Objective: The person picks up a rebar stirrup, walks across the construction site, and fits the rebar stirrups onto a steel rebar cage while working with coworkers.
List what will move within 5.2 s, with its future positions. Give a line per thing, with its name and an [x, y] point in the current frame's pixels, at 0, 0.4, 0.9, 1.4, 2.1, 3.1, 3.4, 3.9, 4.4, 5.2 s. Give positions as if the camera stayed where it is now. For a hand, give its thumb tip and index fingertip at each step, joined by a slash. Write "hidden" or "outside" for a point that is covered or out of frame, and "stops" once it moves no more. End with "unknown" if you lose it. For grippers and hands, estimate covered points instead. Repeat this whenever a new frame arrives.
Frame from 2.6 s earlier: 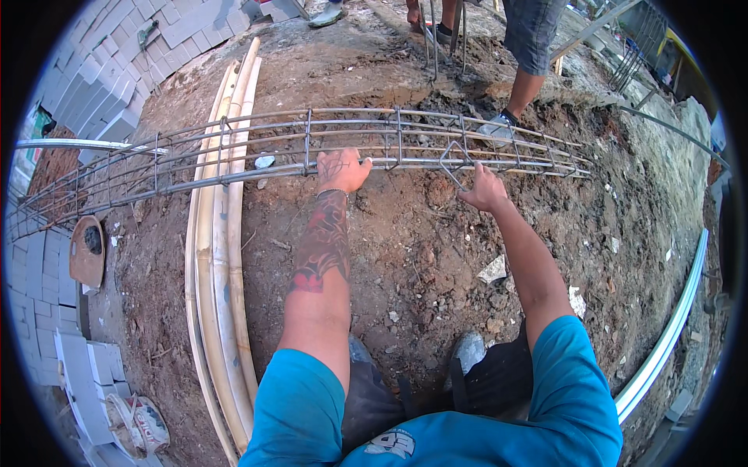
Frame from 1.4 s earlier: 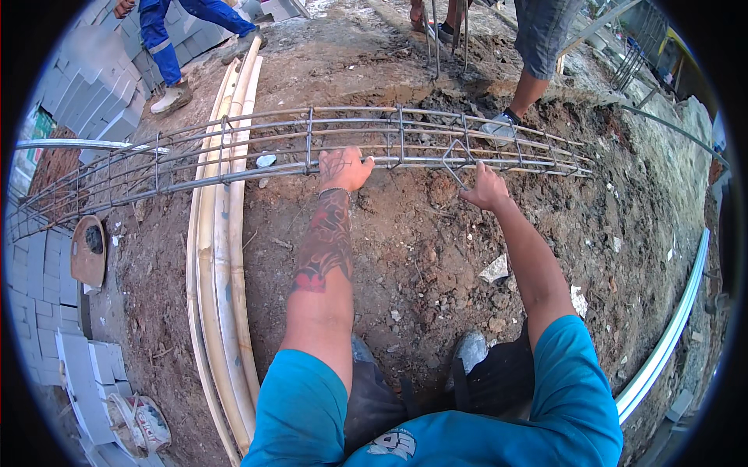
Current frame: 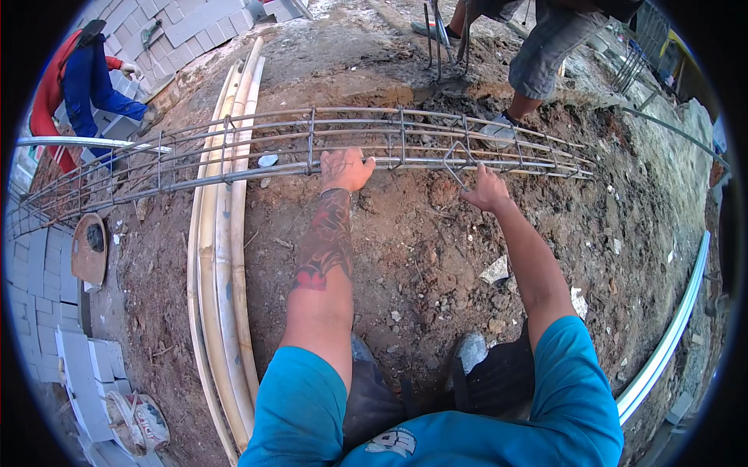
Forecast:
square rebar stirrup: [462, 165] [461, 166] [462, 165] [463, 167] [461, 166] [460, 168] [463, 169] [460, 164] [454, 122] [442, 94]
left hand: [373, 162]/[358, 160] [372, 162]/[358, 160] [371, 161]/[357, 160] [372, 162]/[358, 161] [372, 162]/[357, 160] [371, 162]/[356, 161] [375, 161]/[360, 159] [374, 162]/[361, 160] [441, 105]/[444, 119] [400, 93]/[425, 94]
right hand: [462, 194]/[484, 164] [462, 193]/[483, 167] [462, 194]/[483, 166] [462, 194]/[483, 167] [463, 194]/[483, 166] [467, 195]/[484, 161] [469, 196]/[487, 161] [469, 189]/[488, 153] [458, 154]/[475, 104] [472, 84]/[471, 82]

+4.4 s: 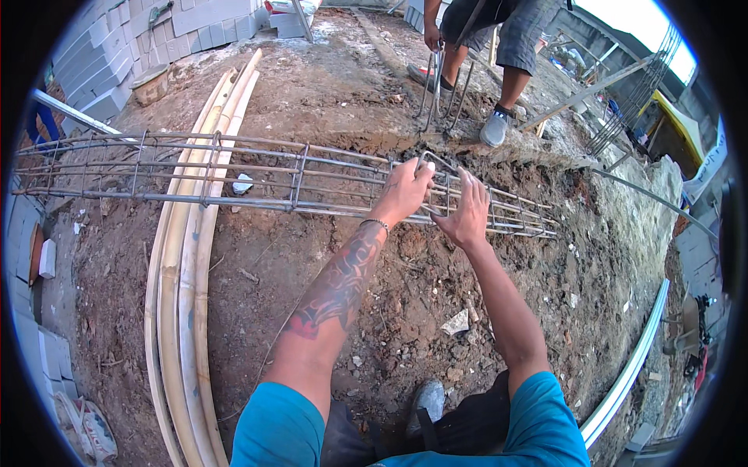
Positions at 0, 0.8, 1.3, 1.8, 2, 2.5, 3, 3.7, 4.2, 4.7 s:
square rebar stirrup: [439, 182] [433, 152] [494, 98] [459, 62] [449, 61] [445, 63] [441, 67] [446, 74] [446, 76] [447, 81]
left hand: [432, 164]/[431, 177] [394, 146]/[418, 151] [429, 191]/[425, 176] [449, 99]/[424, 75] [447, 64]/[430, 62] [415, 51]/[414, 54] [415, 58]/[416, 61] [418, 65]/[419, 66] [417, 62]/[423, 70] [416, 70]/[424, 69]
right hand: [437, 212]/[463, 167] [464, 146]/[461, 143] [516, 91]/[512, 88] [486, 63]/[480, 62] [471, 62]/[462, 60] [467, 63]/[461, 63] [467, 63]/[460, 65] [469, 71]/[458, 69] [463, 68]/[454, 67] [461, 72]/[453, 71]

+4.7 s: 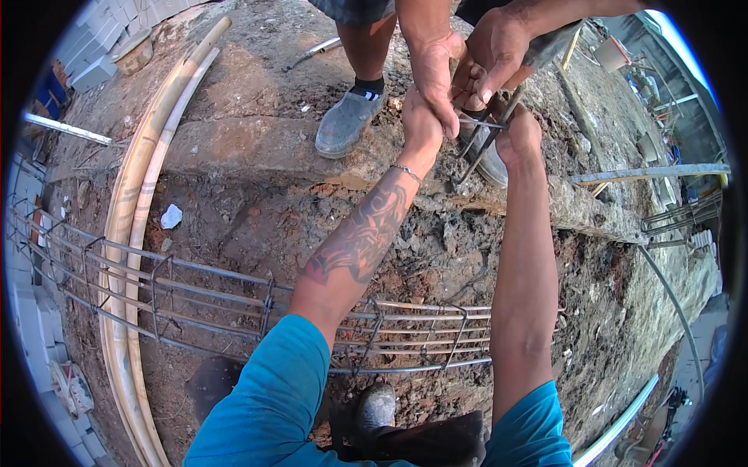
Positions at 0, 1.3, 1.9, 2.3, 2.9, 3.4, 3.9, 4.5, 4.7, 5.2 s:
square rebar stirrup: [477, 114] [454, 158] [443, 158] [443, 156] [442, 158] [442, 167] [441, 169] [410, 131] [422, 156] [427, 160]
left hand: [417, 84]/[437, 81] [421, 132]/[424, 123] [411, 138]/[411, 129] [407, 139]/[408, 131] [404, 147]/[406, 140] [408, 152]/[408, 144] [405, 149]/[405, 140] [381, 147]/[374, 129] [388, 183]/[382, 160] [393, 164]/[392, 167]
right hand: [511, 101]/[497, 93] [479, 156]/[473, 152] [472, 153]/[465, 150] [469, 151]/[463, 146] [471, 150]/[466, 146] [469, 159]/[464, 155] [463, 159]/[464, 157] [452, 455]/[463, 450] [405, 459]/[420, 451] [436, 449]/[452, 440]

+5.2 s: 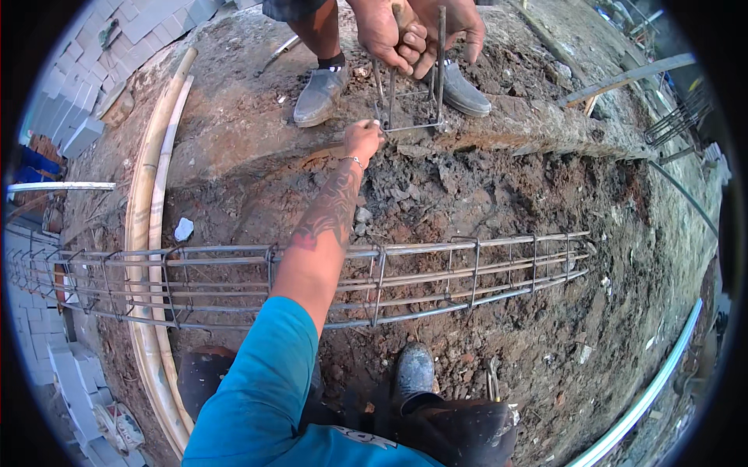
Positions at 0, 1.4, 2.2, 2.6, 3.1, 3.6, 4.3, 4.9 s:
square rebar stirrup: [410, 111] [425, 115] [428, 114] [422, 115] [413, 111] [420, 114] [415, 115] [362, 108]
pliers with red-yellow handles: hidden [432, 126] [413, 122] [454, 153] [546, 262] [466, 163] [550, 205] [502, 228]
left hand: [379, 122]/[380, 126] [397, 127]/[396, 134] [395, 124]/[397, 137] [388, 108]/[384, 116] [397, 73]/[380, 96] [416, 116]/[390, 136] [407, 136]/[405, 146] [362, 172]/[350, 169]
right hand: [489, 406]/[504, 394] [439, 144]/[447, 145] [415, 131]/[425, 133] [469, 180]/[478, 187] [538, 291]/[532, 299] [478, 186]/[484, 186] [544, 236]/[541, 238] [503, 238]/[499, 242]

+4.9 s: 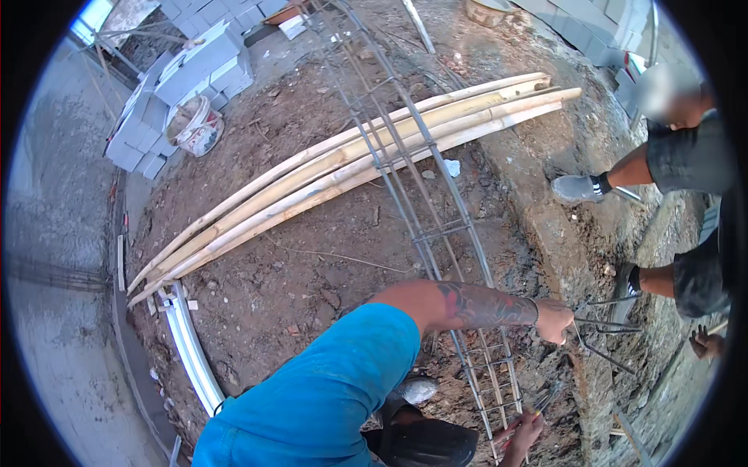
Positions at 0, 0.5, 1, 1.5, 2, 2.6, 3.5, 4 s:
pliers with red-yellow handles: [538, 411] hidden hidden hidden [233, 388] outside hidden hidden
left hand: [559, 340]/[557, 327] [194, 442]/[196, 445] [158, 409]/[172, 409] outside outside outside outside outside
right hand: [530, 412]/[526, 411] [510, 349]/[511, 350] [414, 277]/[425, 282] [178, 276]/[186, 275] [148, 315]/[150, 311] outside outside unknown

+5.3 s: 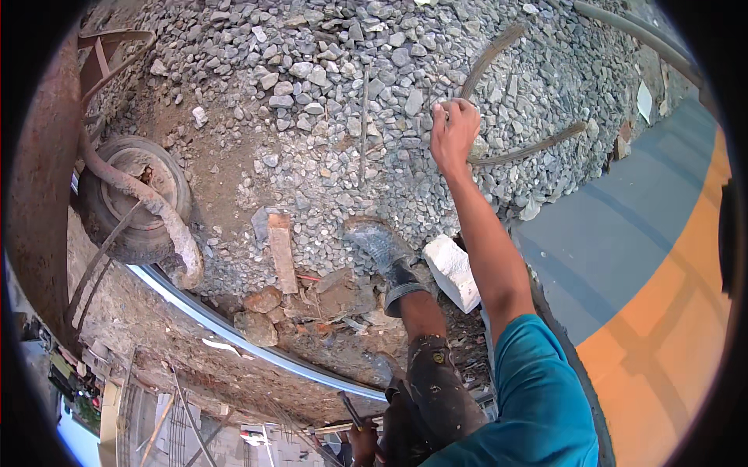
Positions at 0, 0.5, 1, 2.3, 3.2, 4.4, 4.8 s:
pliers with red-yellow handles: [352, 412] [376, 411] [371, 424] hidden [383, 425] [356, 434] [351, 439]
bent bundle of tie wire: [485, 117] [496, 125] [316, 352] [310, 407] [312, 429] [299, 431] [299, 431]
left hand: [375, 420]/[377, 423] [387, 411]/[391, 415] [369, 421]/[375, 423] [434, 407]/[438, 404] [382, 426]/[384, 423] [356, 434]/[358, 432] [350, 440]/[353, 438]
right hand: [436, 108]/[441, 106] [449, 158]/[456, 154] [333, 394]/[338, 388] [306, 420]/[304, 416] [317, 440]/[316, 437] [313, 439]/[312, 436] [308, 431]/[307, 428]

